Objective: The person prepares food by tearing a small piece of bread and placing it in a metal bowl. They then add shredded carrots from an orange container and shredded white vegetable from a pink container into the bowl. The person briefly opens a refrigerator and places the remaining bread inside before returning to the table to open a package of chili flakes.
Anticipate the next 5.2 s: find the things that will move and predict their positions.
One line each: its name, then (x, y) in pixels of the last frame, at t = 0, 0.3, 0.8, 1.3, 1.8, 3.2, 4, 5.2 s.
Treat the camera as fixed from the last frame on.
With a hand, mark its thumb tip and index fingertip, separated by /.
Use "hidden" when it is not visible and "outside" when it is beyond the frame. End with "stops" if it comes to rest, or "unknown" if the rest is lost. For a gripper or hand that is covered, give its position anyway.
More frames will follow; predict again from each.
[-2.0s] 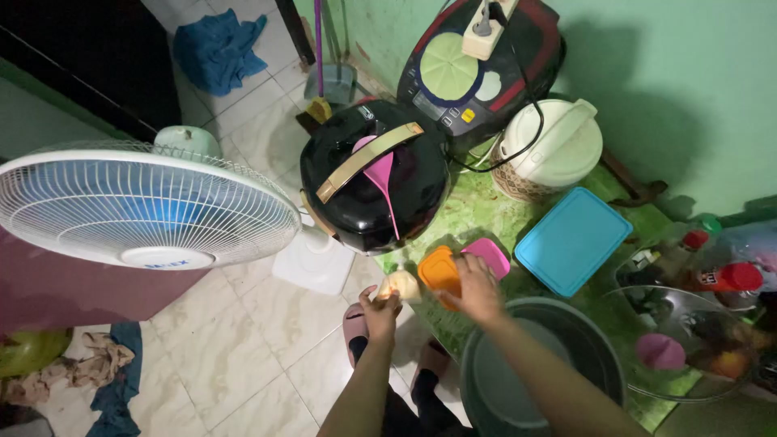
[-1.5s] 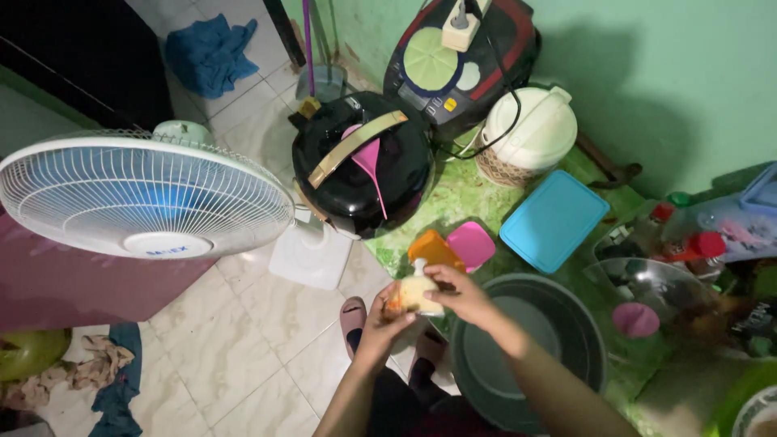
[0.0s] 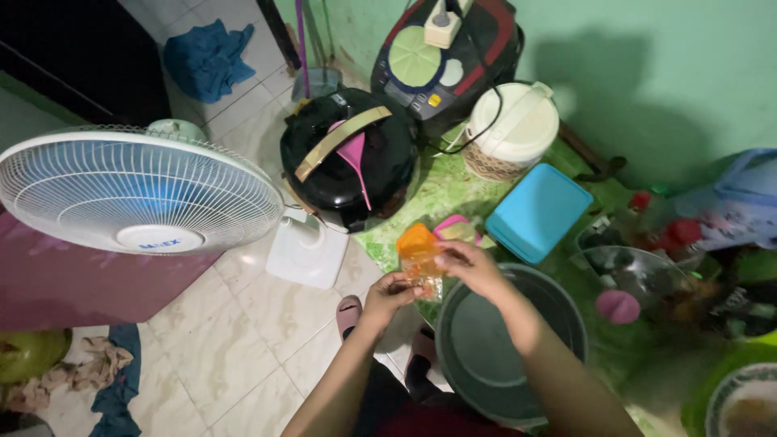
small clear packet of orange seasoning: (422, 272) (438, 281) (449, 341) (458, 333) (496, 339) (497, 340) (499, 325) (493, 327)
left hand: (416, 290)/(414, 277) (417, 292)/(414, 277) (439, 361)/(447, 333) (452, 344)/(451, 333) (465, 344)/(467, 312) (484, 347)/(489, 324) (476, 334)/(481, 321) (483, 337)/(479, 318)
right hand: (441, 260)/(438, 247) (450, 275)/(451, 273) (457, 332)/(470, 338) (460, 383)/(486, 348) (519, 343)/(519, 341) (512, 335)/(512, 328) (511, 325)/(512, 317) (521, 323)/(514, 315)

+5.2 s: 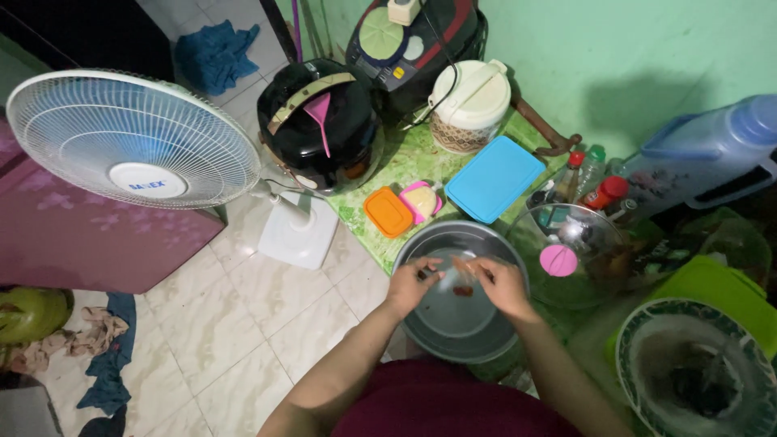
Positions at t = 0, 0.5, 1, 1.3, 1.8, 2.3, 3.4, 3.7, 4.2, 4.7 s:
knotted plastic bag of pale yellow powder: (421, 200) (421, 200) (421, 200) (421, 200) (421, 200) (421, 200) (421, 200) (421, 200) (421, 200) (432, 158)
small clear packet of orange seasoning: (452, 272) (458, 279) (331, 335) (188, 377) (217, 374) (368, 290) (406, 256) (407, 254) stops
left hand: (442, 278)/(439, 263) (458, 294)/(459, 286) (331, 346)/(330, 336) (199, 388)/(199, 376) (228, 378)/(236, 371) (362, 295)/(365, 291) (402, 273)/(402, 263) (407, 276)/(414, 269) (404, 297)/(423, 289) (438, 206)/(444, 189)
right hand: (477, 270)/(472, 264) (475, 292)/(463, 279) (378, 320)/(372, 283) (248, 349)/(249, 331) (259, 358)/(264, 358) (439, 320)/(438, 307) (512, 335)/(511, 327) (486, 348)/(489, 341) (409, 316)/(420, 312) (400, 333)/(407, 333)

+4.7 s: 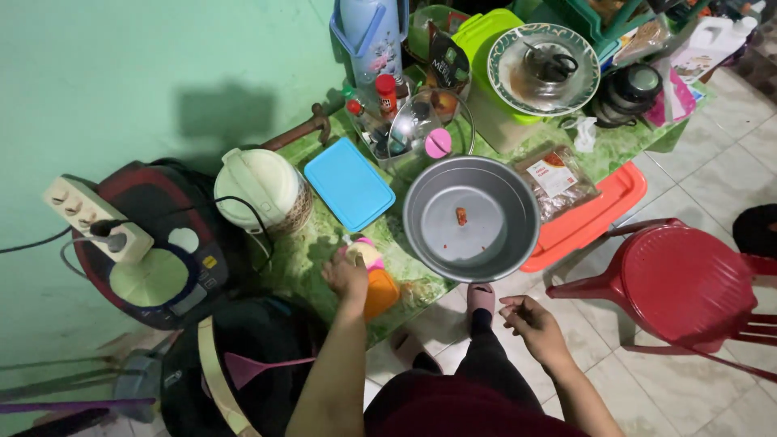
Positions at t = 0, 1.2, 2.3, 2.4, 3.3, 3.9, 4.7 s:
knotted plastic bag of pale yellow powder: (362, 254) (460, 288) (463, 321) (466, 316) hidden hidden (513, 331)
left hand: (361, 256)/(342, 247) (468, 299)/(459, 274) (471, 340)/(473, 311) (470, 335)/(473, 309) (483, 318)/(481, 305) (508, 326)/(504, 310) (505, 325)/(501, 306)
right hand: (506, 312)/(503, 305) (482, 282)/(481, 264) (497, 310)/(497, 305) (496, 304)/(492, 304) (490, 313)/(508, 306) (511, 318)/(526, 305) (512, 312)/(524, 311)

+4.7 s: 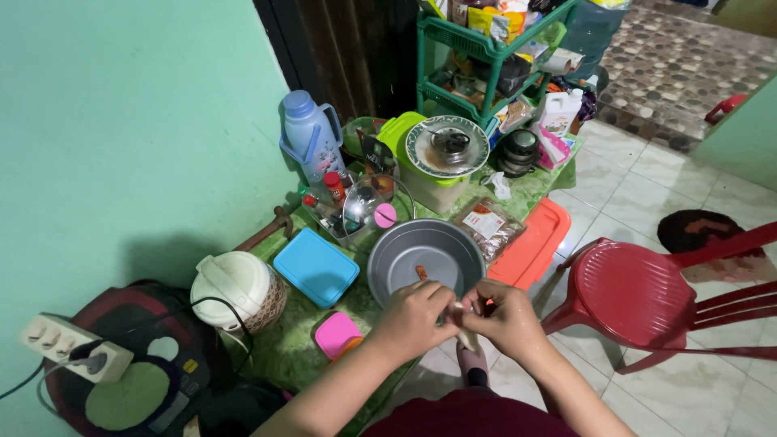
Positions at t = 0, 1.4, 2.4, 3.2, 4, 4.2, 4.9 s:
knotted plastic bag of pale yellow powder: (465, 328) (477, 329) (457, 265) (469, 238) (468, 234) (465, 234) (478, 241)
left hand: (455, 323)/(446, 307) (460, 322)/(460, 310) (431, 219)/(425, 213) (465, 240)/(459, 225) (466, 232)/(457, 219) (463, 227)/(458, 218) (479, 236)/(476, 229)
right hand: (463, 317)/(472, 313) (472, 313)/(469, 302) (466, 267)/(455, 246) (467, 236)/(459, 235) (469, 234)/(465, 229) (474, 241)/(465, 240) (483, 256)/(476, 255)

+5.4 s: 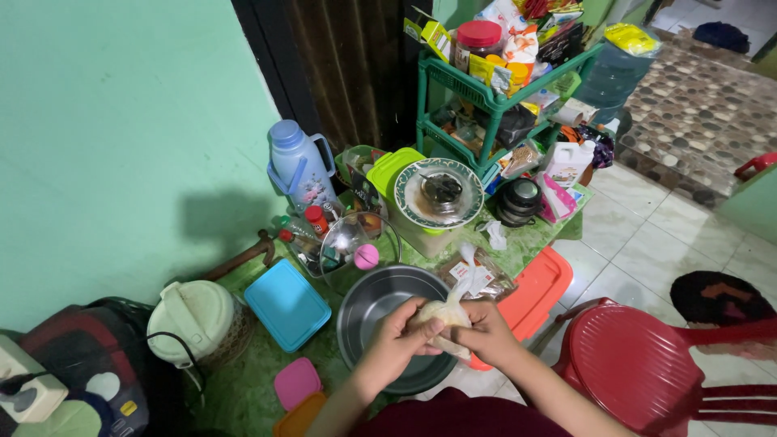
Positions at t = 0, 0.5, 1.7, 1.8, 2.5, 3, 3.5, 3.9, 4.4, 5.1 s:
knotted plastic bag of pale yellow powder: (444, 319) (446, 326) (453, 341) (451, 339) (450, 335) (442, 329) (461, 342) (446, 328) (444, 304) (451, 287)
left hand: (435, 321)/(437, 306) (434, 324)/(438, 314) (459, 363)/(447, 331) (459, 363)/(448, 331) (457, 355)/(446, 328) (452, 346)/(436, 319) (480, 360)/(463, 331) (463, 332)/(453, 328) (419, 302)/(425, 287) (450, 310)/(450, 285)
right hand: (448, 331)/(441, 327) (450, 334)/(443, 331) (458, 352)/(450, 350) (457, 350)/(449, 348) (456, 348)/(450, 341) (453, 338)/(452, 321) (468, 299)/(473, 315) (461, 300)/(462, 299) (454, 314)/(458, 300) (449, 326)/(453, 301)

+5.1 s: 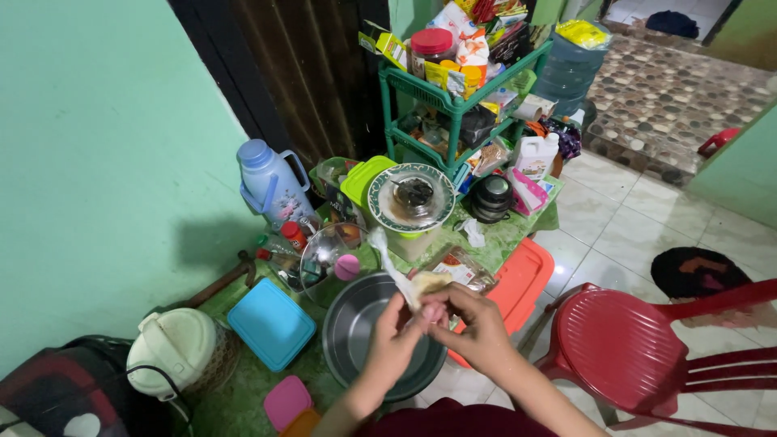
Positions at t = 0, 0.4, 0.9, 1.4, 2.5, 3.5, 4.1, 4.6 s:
knotted plastic bag of pale yellow powder: (429, 288) (426, 307) (431, 311) (431, 323) (426, 342) (431, 326) (429, 337) (427, 331)
left hand: (429, 311)/(428, 286) (416, 305)/(418, 280) (406, 302)/(412, 287) (426, 296)/(425, 299) (419, 310)/(426, 323) (409, 295)/(409, 283) (405, 295)/(425, 309) (415, 301)/(411, 293)
right hand: (430, 327)/(432, 302) (446, 302)/(441, 297) (451, 306)/(441, 306) (423, 347)/(427, 349) (426, 366)/(434, 368) (431, 350)/(430, 335) (436, 359)/(433, 355) (431, 320)/(425, 314)

